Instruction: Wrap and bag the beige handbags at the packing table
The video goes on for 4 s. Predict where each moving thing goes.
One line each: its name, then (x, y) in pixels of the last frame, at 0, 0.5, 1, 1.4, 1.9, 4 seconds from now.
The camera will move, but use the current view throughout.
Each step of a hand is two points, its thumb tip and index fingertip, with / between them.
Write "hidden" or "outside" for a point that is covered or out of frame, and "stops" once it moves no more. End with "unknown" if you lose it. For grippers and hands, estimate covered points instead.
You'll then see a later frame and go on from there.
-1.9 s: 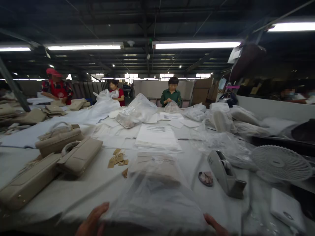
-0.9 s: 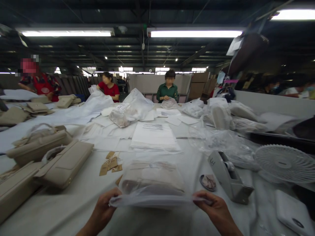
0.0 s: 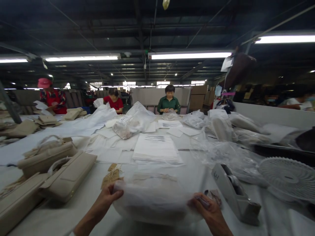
beige handbag in translucent plastic bag: (154, 196) (153, 196) (149, 200) (151, 198) (145, 197) (152, 203)
left hand: (123, 189)/(125, 182) (117, 188)/(119, 190) (121, 192)/(120, 203) (122, 190)/(118, 202) (114, 188)/(115, 192) (141, 213)/(149, 200)
right hand: (192, 199)/(192, 201) (186, 188)/(186, 197) (176, 191)/(180, 208) (185, 194)/(185, 194) (155, 204)/(149, 191) (260, 227)/outside

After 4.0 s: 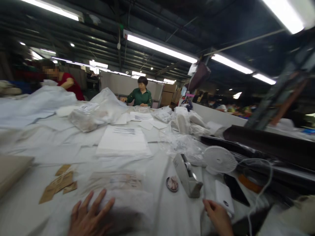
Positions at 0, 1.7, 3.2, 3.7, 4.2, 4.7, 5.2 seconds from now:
beige handbag in translucent plastic bag: (116, 202) (105, 202) hidden hidden (117, 209) (114, 218) (116, 209)
strip of clear tape: hidden hidden (193, 175) (200, 186) hidden hidden hidden
left hand: (102, 216)/(113, 199) (75, 198)/(73, 194) unknown
right hand: (202, 197)/(203, 203) (110, 200)/(116, 179) (197, 173)/(197, 179) (205, 192)/(203, 197) (204, 202)/(206, 209) (101, 210)/(101, 212) (98, 202)/(100, 199)

